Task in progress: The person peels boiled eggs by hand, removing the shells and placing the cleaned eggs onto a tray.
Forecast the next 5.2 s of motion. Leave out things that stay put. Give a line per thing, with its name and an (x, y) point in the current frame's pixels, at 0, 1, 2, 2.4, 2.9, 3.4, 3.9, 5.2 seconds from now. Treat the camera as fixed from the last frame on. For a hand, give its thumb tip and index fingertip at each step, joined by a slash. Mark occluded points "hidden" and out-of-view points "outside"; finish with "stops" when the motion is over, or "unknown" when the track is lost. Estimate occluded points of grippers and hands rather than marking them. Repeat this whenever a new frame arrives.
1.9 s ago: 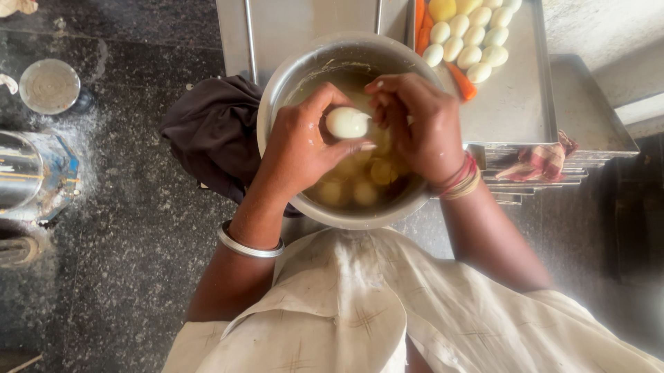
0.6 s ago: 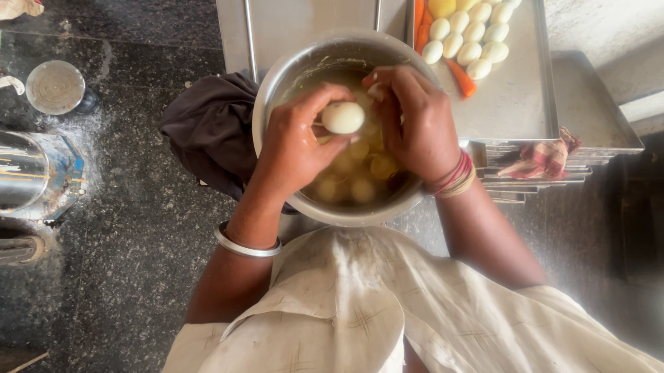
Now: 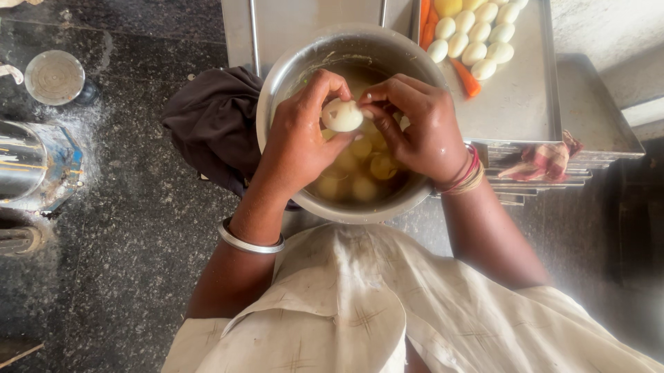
boiled egg with torn white: (342, 115) (340, 116) (347, 113) (345, 108) (352, 123) (352, 128) (360, 125) (418, 91)
left hand: (361, 129)/(342, 95) (361, 134)/(348, 105) (366, 131)/(356, 93) (364, 127)/(352, 88) (368, 137)/(359, 106) (367, 147)/(354, 116) (360, 132)/(349, 84) (351, 138)/(334, 130)
right hand: (365, 109)/(367, 97) (371, 120)/(367, 102) (377, 109)/(376, 95) (379, 117)/(377, 97) (360, 134)/(361, 106) (378, 100)/(376, 88) (354, 139)/(351, 83) (409, 114)/(417, 70)

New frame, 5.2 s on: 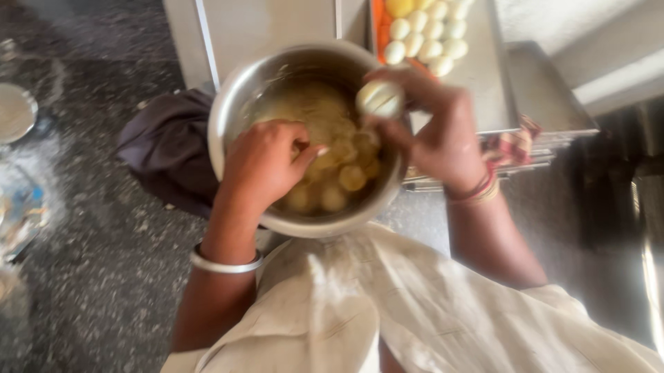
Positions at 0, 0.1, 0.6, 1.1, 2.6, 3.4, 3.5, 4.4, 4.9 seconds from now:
boiled egg with torn white: (380, 100) (440, 71) (468, 66) (463, 75) stops
white boiled egg: hidden hidden hidden hidden (327, 168) (329, 129) (331, 131) (339, 136) (344, 136)
left hand: (324, 150)/(307, 144) (328, 154)/(307, 146) (330, 150)/(314, 137) (284, 108)/(288, 92) (298, 107)/(281, 83) (338, 155)/(334, 104) (336, 158)/(336, 106) (342, 164)/(340, 107) (346, 158)/(358, 109)
right hand: (377, 123)/(379, 80) (425, 80)/(440, 52) (462, 73)/(475, 53) (336, 148)/(315, 150) (346, 174)/(324, 146) (339, 138)/(321, 109) (333, 144)/(323, 114) (337, 144)/(329, 122) (331, 150)/(323, 119)

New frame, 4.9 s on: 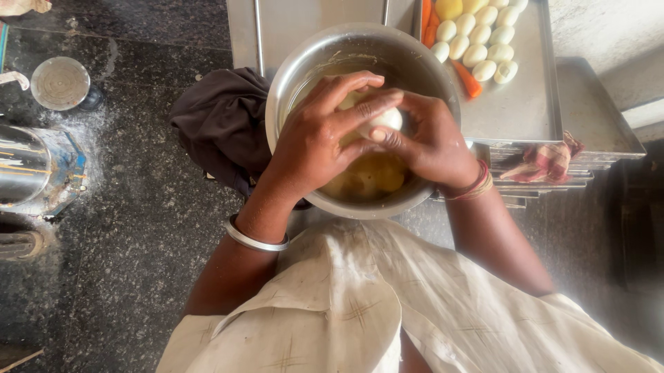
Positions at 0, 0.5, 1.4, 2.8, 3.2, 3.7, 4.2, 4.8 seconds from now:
white boiled egg: (383, 120) (380, 118) (365, 105) (363, 112) (366, 110) (377, 114) (380, 116) (364, 118)
left hand: (381, 144)/(402, 93) (379, 141)/(390, 76) (372, 125)/(362, 80) (382, 138)/(381, 86) (371, 135)/(364, 90) (376, 129)/(367, 83) (366, 127)/(370, 89) (376, 137)/(361, 103)
right hand: (371, 131)/(364, 102) (369, 123)/(361, 105) (410, 112)/(394, 84) (366, 131)/(369, 91) (400, 95)/(399, 89) (372, 126)/(373, 95) (394, 98)/(382, 92) (400, 104)/(386, 90)

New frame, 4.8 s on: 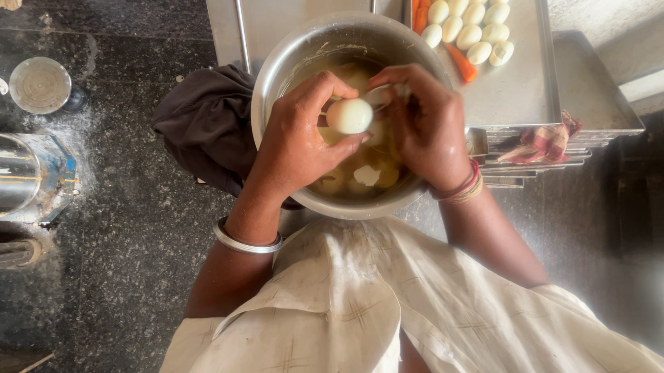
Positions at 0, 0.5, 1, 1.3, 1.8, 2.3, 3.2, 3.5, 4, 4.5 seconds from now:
white boiled egg: (350, 116) (367, 109) (382, 103) (390, 113) (525, 58) (523, 46) outside stops
white boiled egg: hidden hidden hidden hidden hidden hidden (336, 188) (343, 109) (340, 97) (339, 104)
left hand: (369, 131)/(351, 96) (327, 147)/(333, 143) (330, 113)/(347, 79) (326, 108)/(333, 93) (347, 135)/(336, 109) (313, 95)/(326, 71) (303, 77)/(309, 60) (344, 111)/(334, 70) (352, 123)/(344, 55) (361, 132)/(347, 52)
right hand: (393, 95)/(377, 81) (372, 157)/(375, 151) (361, 117)/(358, 76) (360, 127)/(364, 113) (519, 46)/(522, 47) (413, 80)/(389, 66) (339, 199)/(321, 182) (353, 103)/(337, 91) (353, 116)/(336, 78) (353, 108)/(342, 98)

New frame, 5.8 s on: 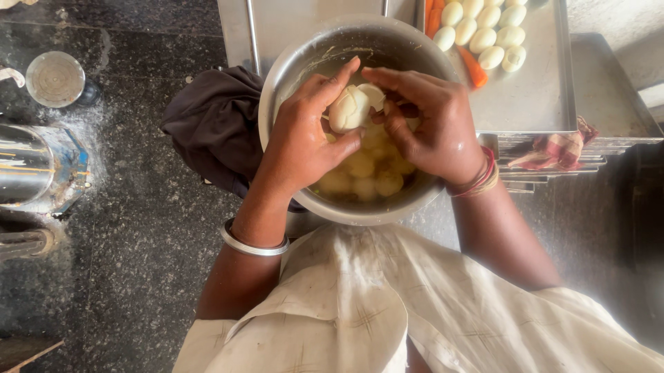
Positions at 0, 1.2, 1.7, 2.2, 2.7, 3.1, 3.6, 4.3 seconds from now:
white boiled egg: (348, 109) (341, 115) (351, 121) (344, 107) (352, 121) (346, 118) (362, 109) (382, 99)
left hand: (359, 134)/(358, 56) (372, 132)/(357, 83) (377, 133)/(358, 66) (376, 128)/(355, 85) (370, 137)/(362, 63) (379, 136)/(359, 96) (355, 121)/(351, 82) (352, 147)/(345, 112)
right hand: (395, 112)/(369, 74) (399, 99)/(380, 79) (365, 126)/(355, 77) (393, 103)/(379, 84) (362, 141)/(355, 93) (367, 128)/(362, 102) (350, 132)/(351, 74) (372, 117)/(371, 79)

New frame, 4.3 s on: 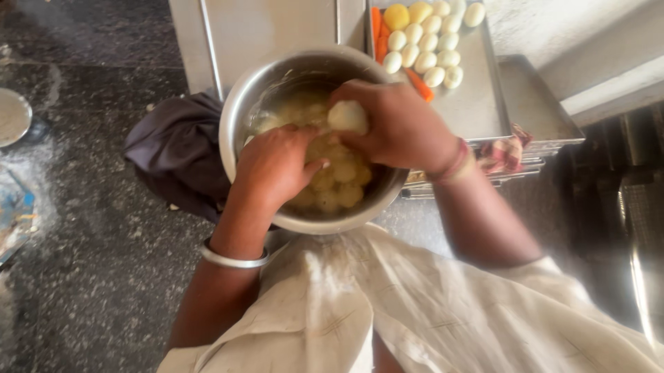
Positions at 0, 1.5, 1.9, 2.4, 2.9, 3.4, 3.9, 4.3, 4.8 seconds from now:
white boiled egg: (348, 117) (468, 36) stops
white boiled egg: hidden hidden (335, 155) (332, 125) (315, 123) (321, 129) (330, 126) (332, 126) (322, 122)
left hand: (326, 164)/(317, 132) (316, 107)/(301, 72) (311, 99)/(294, 70) (341, 168)/(334, 105) (324, 140)/(319, 99) (330, 144)/(321, 104) (335, 147)/(339, 97) (335, 149)/(345, 91) (332, 141)/(324, 84)
right hand: (341, 134)/(337, 101) (330, 167)/(304, 154) (346, 176)/(332, 137) (340, 138)/(321, 121) (353, 163)/(351, 151) (329, 148)/(316, 115) (337, 134)/(335, 116) (334, 141)/(320, 108) (322, 136)/(309, 107)

